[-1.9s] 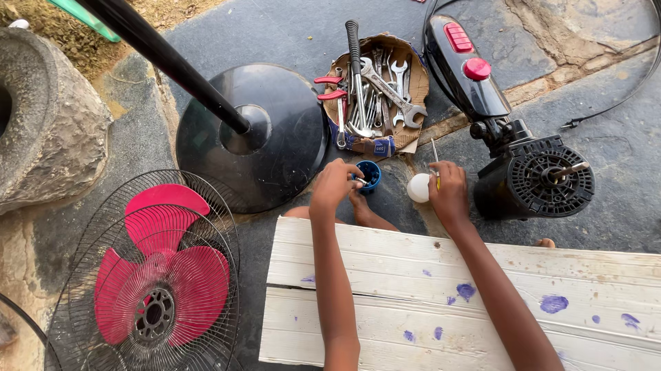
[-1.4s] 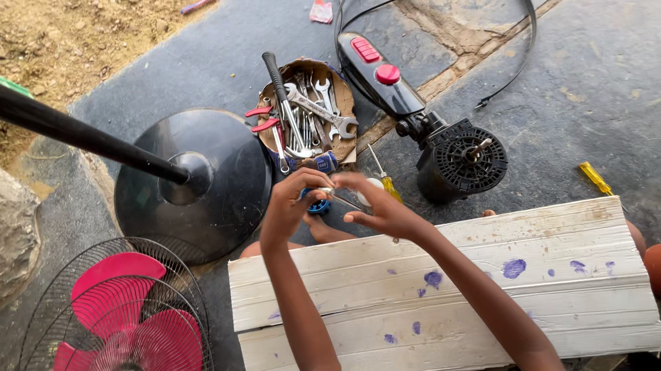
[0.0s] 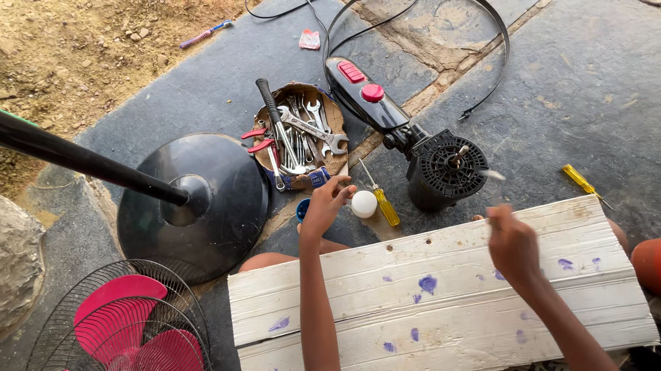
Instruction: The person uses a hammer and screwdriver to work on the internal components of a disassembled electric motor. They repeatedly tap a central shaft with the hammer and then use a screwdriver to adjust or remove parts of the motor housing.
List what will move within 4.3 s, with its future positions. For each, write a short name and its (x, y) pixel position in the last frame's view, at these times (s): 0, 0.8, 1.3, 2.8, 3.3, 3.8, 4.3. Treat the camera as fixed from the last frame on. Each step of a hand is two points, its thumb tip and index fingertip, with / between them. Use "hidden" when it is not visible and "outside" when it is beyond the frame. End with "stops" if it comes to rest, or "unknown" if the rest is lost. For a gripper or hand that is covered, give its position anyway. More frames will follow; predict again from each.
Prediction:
small metal hammer: (495, 190) (504, 188) (510, 188) (493, 163) (509, 169) (524, 135) (491, 155)
left hand: (353, 188)/(349, 178) (357, 187)/(351, 179) (410, 196)/(403, 167) (439, 197)/(424, 174) (432, 190)/(417, 164) (437, 195)/(425, 172) (435, 193)/(434, 176)
right hand: (493, 212)/(493, 218) (500, 217)/(499, 235) (514, 204)/(515, 222) (510, 165)/(510, 178) (518, 176)/(516, 195) (535, 153)/(530, 177) (510, 169)/(513, 179)

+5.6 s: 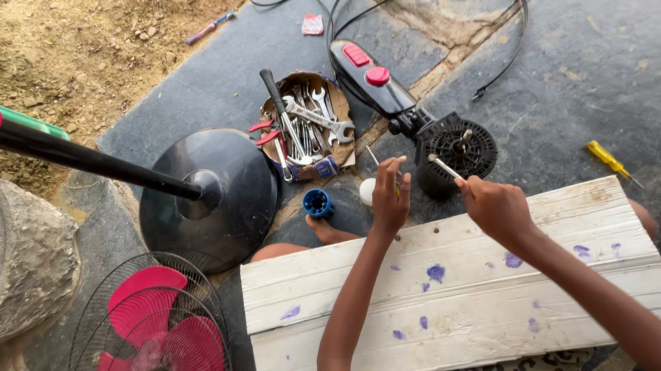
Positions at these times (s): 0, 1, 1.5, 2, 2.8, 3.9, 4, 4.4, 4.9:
small metal hammer: (447, 169) (562, 95) (532, 81) (523, 95) (471, 128) (495, 158) (526, 151) (501, 179) (487, 202)
left hand: (408, 174)/(403, 157) (403, 165)/(406, 164) (398, 147)/(401, 146) (396, 150)/(399, 145) (422, 193)/(413, 162) (425, 190)/(415, 161) (425, 188)/(414, 161) (428, 188)/(418, 161) (431, 190)/(419, 166)
right hand: (459, 182)/(476, 199) (565, 104)/(551, 135) (536, 90)/(526, 125) (528, 101)/(526, 135) (493, 139)/(492, 143) (525, 168)/(524, 175) (533, 169)/(535, 185) (520, 191)/(530, 212) (490, 218)/(494, 229)

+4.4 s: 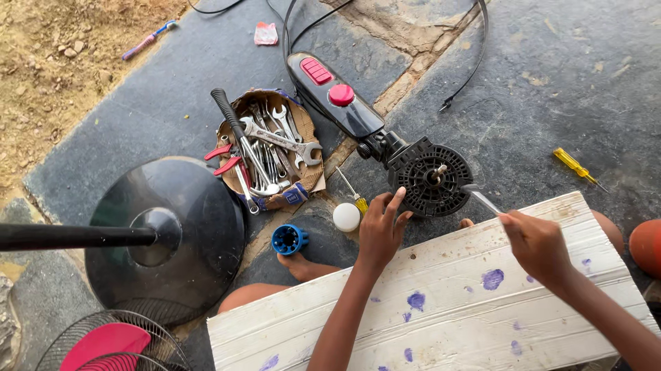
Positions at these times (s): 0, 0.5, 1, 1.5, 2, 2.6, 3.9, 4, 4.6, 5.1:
small metal hammer: (484, 201) (471, 222) (434, 208) (429, 201) (475, 222) (481, 199) (485, 181) (490, 180) (533, 201) (492, 182)
left hand: (412, 212)/(400, 186) (414, 213)/(401, 191) (418, 213)/(381, 185) (418, 212)/(383, 183) (416, 215)/(383, 185) (428, 239)/(390, 184) (420, 233)/(397, 179) (420, 232)/(396, 179) (421, 228)/(396, 179) (430, 226)/(416, 190)
right hand: (503, 215)/(513, 234) (474, 239)/(478, 249) (457, 228)/(469, 242) (444, 222)/(459, 239) (484, 239)/(494, 256) (514, 217)/(512, 227) (501, 182)/(507, 209) (493, 185)/(503, 212) (507, 199)/(518, 212) (495, 196)/(507, 213)

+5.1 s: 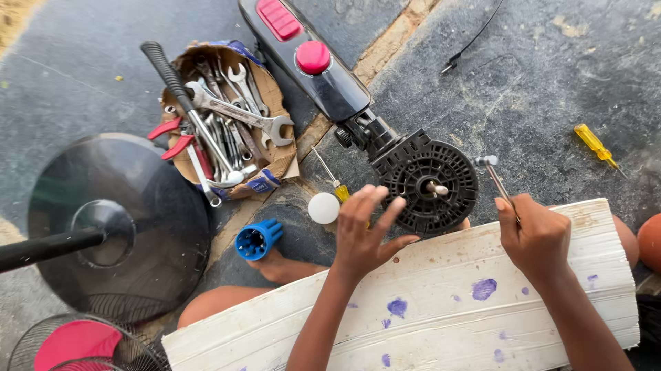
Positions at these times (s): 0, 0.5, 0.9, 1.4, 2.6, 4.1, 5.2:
small metal hammer: (498, 181) (494, 180) (486, 186) (465, 203) hidden (338, 222) (338, 222)
black fan motor head with red controls: (388, 145) (393, 152) (397, 155) (393, 150) (371, 180) (371, 180) (401, 177)
thin metal pin: hidden hidden hidden hidden hidden (244, 263) (423, 216)
left hand: (418, 238)/(402, 202) (414, 227)/(424, 213) (423, 223)/(425, 207) (424, 224)/(408, 194) (316, 202)/(311, 200) (265, 267)/(255, 241) (409, 214)/(418, 190)
right hand: (499, 201)/(511, 221) (506, 216)/(514, 227) (498, 224)/(512, 238) (486, 243)/(476, 241) (378, 225)/(378, 219) (244, 290)/(245, 284) (423, 224)/(413, 228)

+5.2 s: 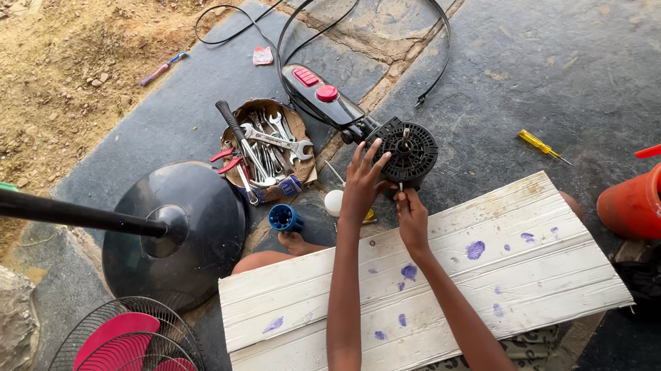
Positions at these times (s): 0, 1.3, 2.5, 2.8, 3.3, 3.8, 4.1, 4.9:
thin metal pin: (401, 188) (411, 178) (405, 186) (404, 191) (396, 185) (378, 194) (384, 179) (373, 156)
left hand: (389, 184)/(390, 152) (399, 174)/(403, 154) (392, 179)/(400, 160) (396, 183)/(390, 157) (386, 181)/(368, 163) (379, 209)/(377, 201) (369, 191)/(376, 184) (367, 171)/(373, 164)
right hand: (401, 194)/(395, 200) (411, 178)/(403, 187) (414, 185)/(401, 189) (411, 192)/(400, 192) (392, 189)/(386, 186) (374, 197)/(373, 194) (431, 158)/(423, 161) (413, 130)/(413, 122)

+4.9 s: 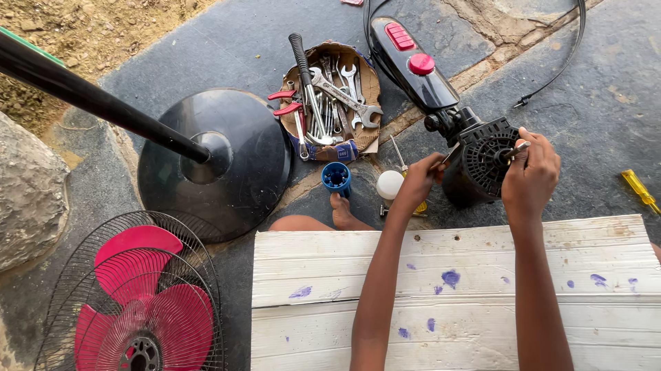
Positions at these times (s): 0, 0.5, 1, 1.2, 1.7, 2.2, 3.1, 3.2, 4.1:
left hand: (438, 168)/(447, 162) (439, 161)/(446, 150) (451, 153)/(441, 159) (452, 150)/(442, 155) (460, 158)/(449, 156) (460, 155)/(450, 155) (455, 151)/(442, 158) (458, 150)/(445, 156) (458, 146)/(450, 152)

